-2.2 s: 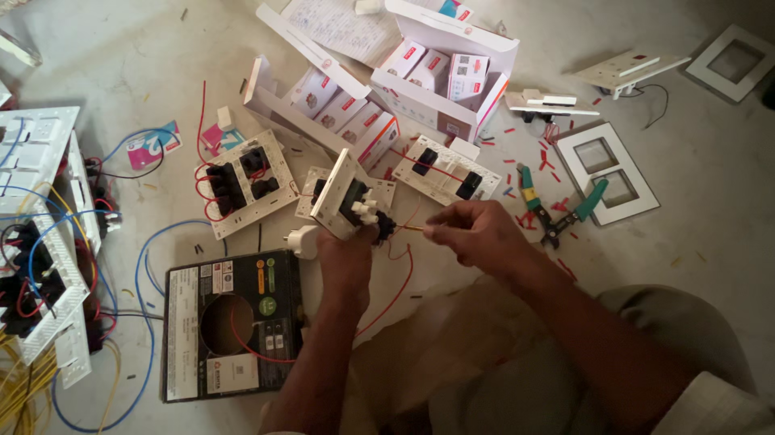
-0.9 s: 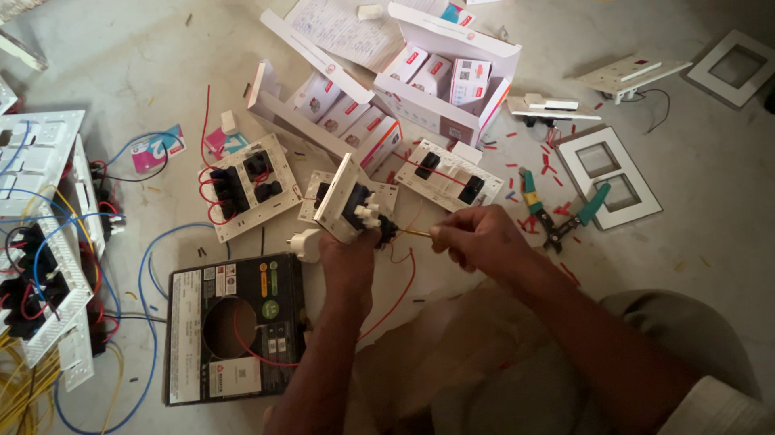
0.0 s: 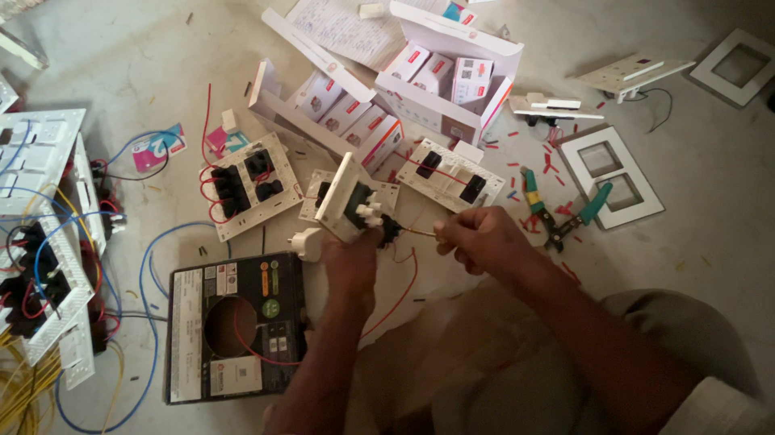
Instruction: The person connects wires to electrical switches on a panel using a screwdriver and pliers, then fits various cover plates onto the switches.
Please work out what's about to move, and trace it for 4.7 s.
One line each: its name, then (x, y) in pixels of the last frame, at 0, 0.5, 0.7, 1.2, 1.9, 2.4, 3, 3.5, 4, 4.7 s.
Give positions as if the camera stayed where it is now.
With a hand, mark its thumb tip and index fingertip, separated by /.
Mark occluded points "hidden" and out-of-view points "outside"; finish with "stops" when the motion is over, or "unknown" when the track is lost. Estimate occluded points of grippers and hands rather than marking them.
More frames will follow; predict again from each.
white switch panel with socket and black switch: (351, 203) (344, 205) (343, 206) (353, 208) (355, 208) (359, 208) (364, 210) (367, 214) (372, 208) (363, 202)
yellow-handled screwdriver: (436, 237) (441, 240) (439, 232) (434, 208) (460, 207) (461, 208) (454, 218) (453, 215) (467, 217) (473, 209)
long red wire: (397, 302) (397, 302) (396, 289) (404, 266) (414, 284) (422, 291) (427, 294) (426, 294) (431, 292) (416, 291)
left hand: (378, 233)/(372, 218) (378, 229)/(375, 220) (365, 216)/(374, 206) (372, 216)/(377, 201) (373, 216)/(378, 203) (379, 212)/(382, 201) (388, 217)/(383, 204) (395, 219)/(390, 208) (402, 215)/(391, 207) (391, 209)/(383, 199)
right hand: (439, 227)/(442, 242) (429, 255)/(435, 245) (421, 267)/(425, 249) (430, 224)/(430, 213) (430, 228)/(424, 219) (434, 227)/(428, 223) (431, 237)/(430, 236) (431, 232)/(426, 231) (437, 227)/(435, 229) (434, 229)/(429, 218)

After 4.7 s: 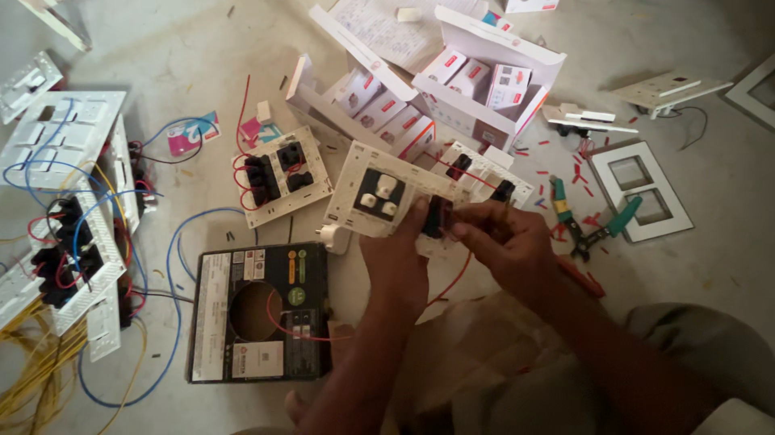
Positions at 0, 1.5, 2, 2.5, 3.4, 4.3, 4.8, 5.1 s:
white switch panel with socket and black switch: (394, 198) (370, 195) stops
yellow-handled screwdriver: (504, 213) (461, 209) (470, 224) (467, 226) (463, 233) stops
long red wire: (446, 290) (413, 272) stops
left hand: (422, 207)/(414, 196) (390, 208)/(384, 201) (386, 202)/(370, 191) (391, 209)/(386, 203) (392, 216)/(390, 211) (396, 216)/(388, 214) (393, 215)/(387, 208) (389, 216)/(387, 215)
right hand: (462, 230)/(457, 218) (471, 230)/(466, 208) (465, 236)/(468, 215) (463, 236)/(465, 222) (452, 240)/(468, 224) (460, 236)/(476, 251) (452, 240)/(472, 226) (443, 247)/(463, 227)

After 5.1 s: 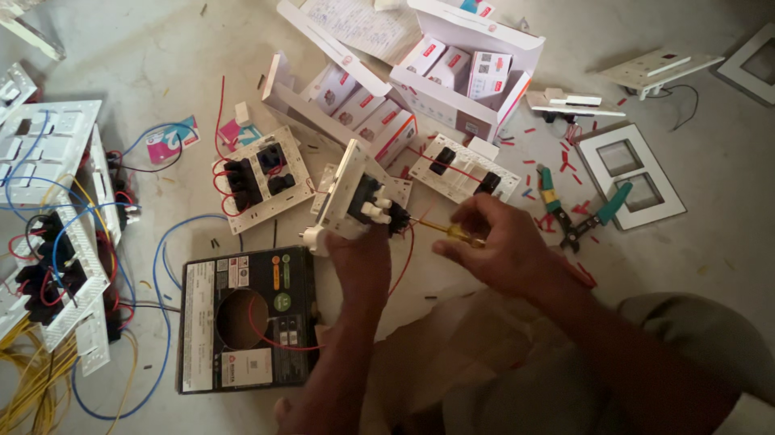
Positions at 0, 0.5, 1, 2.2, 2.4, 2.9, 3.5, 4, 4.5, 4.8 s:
white switch panel with socket and black switch: (360, 196) (362, 197) (364, 194) (370, 194) (379, 196) (375, 192) (377, 196) (376, 195) (387, 190) (395, 195)
yellow-handled screwdriver: (453, 231) (449, 226) (446, 228) (441, 235) (442, 241) (442, 236) (443, 237) (441, 239) (444, 238) (449, 246)
left hand: (382, 216)/(380, 214) (386, 215)/(382, 206) (385, 213)/(384, 206) (391, 215)/(386, 205) (394, 215)/(388, 204) (391, 216)/(388, 208) (394, 215)/(391, 207) (393, 216)/(391, 214) (395, 218)/(395, 211) (403, 219)/(405, 202)
right hand: (436, 245)/(456, 223) (451, 227)/(463, 224) (447, 233)/(453, 233) (448, 243)/(453, 247) (442, 245)/(443, 254) (449, 237)/(446, 244) (451, 238)/(455, 244) (443, 243)/(458, 253) (451, 234)/(451, 251) (461, 246)/(455, 270)

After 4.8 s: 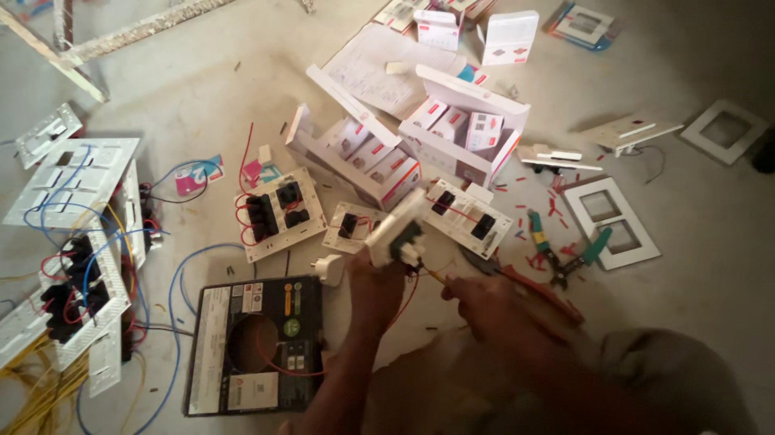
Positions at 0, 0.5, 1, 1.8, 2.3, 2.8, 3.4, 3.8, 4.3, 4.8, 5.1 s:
white switch panel with socket and black switch: (397, 232) (381, 245) (404, 253) (426, 278) (430, 284) (439, 279) stops
yellow-handled screwdriver: (443, 282) (469, 253) (449, 309) stops
red-handled pliers: (523, 283) hidden hidden hidden hidden (493, 284) (523, 309) (481, 408) (457, 393) (454, 393) (457, 401)
long red wire: (406, 300) (414, 320) (425, 320) (390, 249) (398, 261) (386, 258) (389, 301) (399, 318) (411, 310) (417, 309) (418, 315)
left hand: (405, 253)/(406, 238) (395, 249)/(383, 244) (406, 248)/(408, 241) (383, 249)/(378, 252) (392, 265)/(390, 268) (380, 256)/(379, 264) (383, 292)/(379, 310) (396, 314)/(394, 319) (407, 301)/(402, 307) (415, 298)/(412, 296) (418, 299)/(417, 295)
right hand: (455, 281)/(449, 303) (484, 256)/(476, 274) (470, 238)/(444, 253) (466, 254)/(455, 260) (465, 256)/(451, 263) (495, 290)/(512, 270) (515, 282)/(511, 283) (486, 389)/(467, 343) (473, 380)/(475, 371) (470, 372)/(475, 377) (454, 355)/(465, 368)

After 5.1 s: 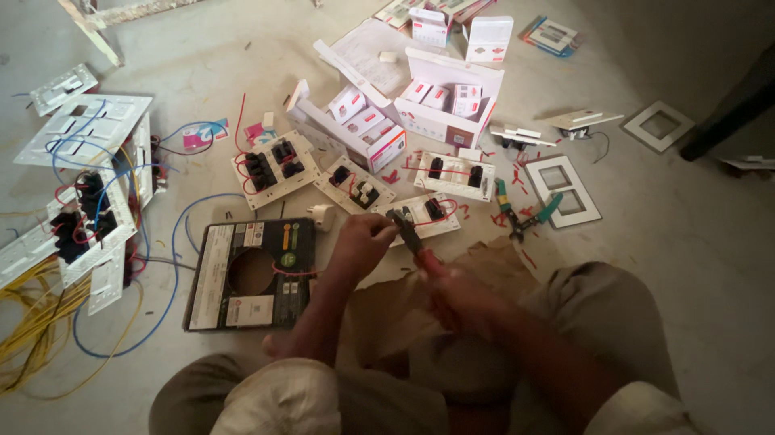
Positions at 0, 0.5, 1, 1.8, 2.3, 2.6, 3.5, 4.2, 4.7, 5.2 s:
white switch panel with socket and black switch: (419, 217) (419, 217) (419, 217) (419, 217) (419, 217) (419, 217) (419, 217) (403, 244) (393, 257) (393, 254)
red-handled pliers: (423, 255) (422, 257) (422, 254) (420, 253) (419, 249) (418, 252) (487, 188) (446, 217) (442, 224) (439, 225)
long red wire: (395, 231) (392, 231) (395, 227) (397, 230) (393, 224) (304, 272) (311, 253) stops
left hand: (395, 229)/(394, 228) (392, 228)/(388, 234) (393, 225)/(389, 231) (395, 231)/(392, 233) (392, 228)/(390, 234) (372, 217)/(372, 224) (442, 238)/(450, 227) (408, 207)/(418, 208) (407, 208)/(414, 214) (398, 217)/(407, 226)
right hand: (422, 276)/(431, 289) (416, 277)/(417, 289) (418, 279)/(424, 291) (417, 278)/(417, 281) (413, 273)/(417, 281) (419, 270)/(410, 275) (483, 210)/(459, 194) (451, 253)/(446, 251) (451, 252)/(455, 256) (440, 254)/(454, 253)

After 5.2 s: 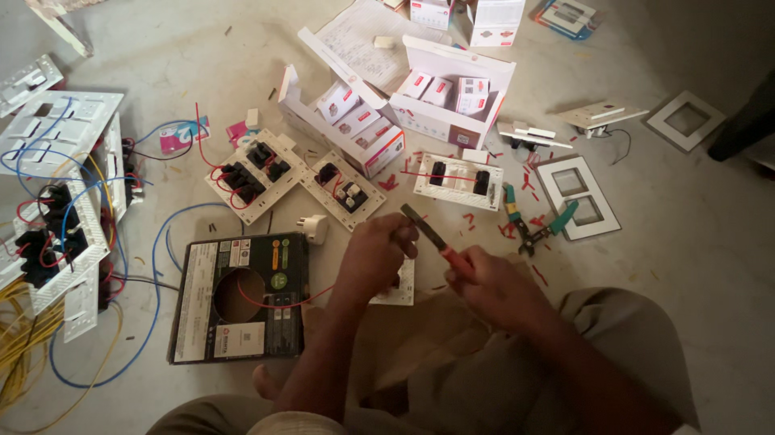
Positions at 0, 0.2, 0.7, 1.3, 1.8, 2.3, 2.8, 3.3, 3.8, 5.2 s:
white switch panel with socket and black switch: (395, 273) (391, 268) (393, 257) (395, 254) (399, 256) (396, 255) (398, 253) (389, 202) (424, 255) (402, 284)
yellow-handled screwdriver: hidden hidden hidden hidden hidden hidden (431, 292) (396, 298) (398, 309) (407, 240)
red-handled pliers: (448, 251) (446, 254) (445, 257) (445, 259) (474, 241) (468, 253) (477, 258) (477, 258) (477, 258) hidden
left hand: (400, 234)/(410, 243) (422, 226)/(415, 229) (437, 245)/(403, 252) (426, 242)/(399, 257) (400, 217)/(406, 223) (374, 219)/(383, 226) (393, 243)/(392, 253) (355, 212)/(375, 202) (389, 236)/(409, 200) (386, 267)/(381, 203)
right hand: (447, 276)/(463, 273) (445, 276)/(454, 281) (442, 272)/(458, 297) (443, 264)/(440, 294) (463, 261)/(479, 270) (461, 257)/(480, 245) (439, 293)/(428, 277) (399, 305)/(399, 298) (381, 289)/(374, 289) (398, 258)/(394, 234)

